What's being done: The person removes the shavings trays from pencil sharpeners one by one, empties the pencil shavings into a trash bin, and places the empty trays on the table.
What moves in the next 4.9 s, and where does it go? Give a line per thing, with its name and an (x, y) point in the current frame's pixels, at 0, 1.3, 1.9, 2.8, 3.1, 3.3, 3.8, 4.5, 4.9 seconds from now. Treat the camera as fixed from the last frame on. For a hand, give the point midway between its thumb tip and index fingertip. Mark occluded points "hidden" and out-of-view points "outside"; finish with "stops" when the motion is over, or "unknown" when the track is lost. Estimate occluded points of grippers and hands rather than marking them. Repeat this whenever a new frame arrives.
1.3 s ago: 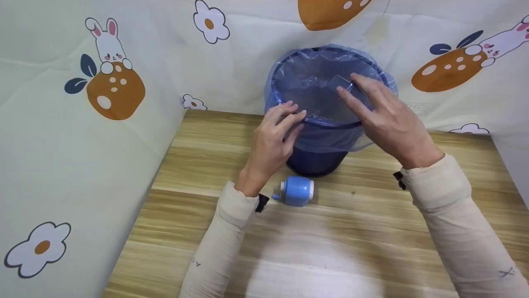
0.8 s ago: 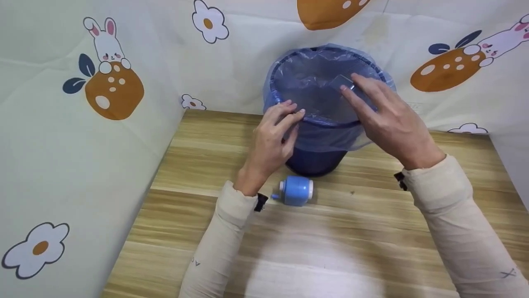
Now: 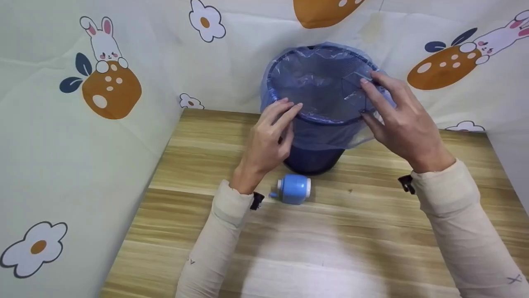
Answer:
clear plastic shavings tray: (358, 89) (369, 112) (372, 126) (373, 149) (368, 156) (365, 161) (355, 173) (346, 184) (343, 188)
left hand: (292, 116) (289, 120) (287, 125) (284, 141) (282, 146) (280, 149) (278, 153) (276, 157) (276, 159)
right hand: (359, 100) (374, 120) (379, 130) (379, 155) (375, 162) (372, 167) (359, 179) (348, 188) (346, 190)

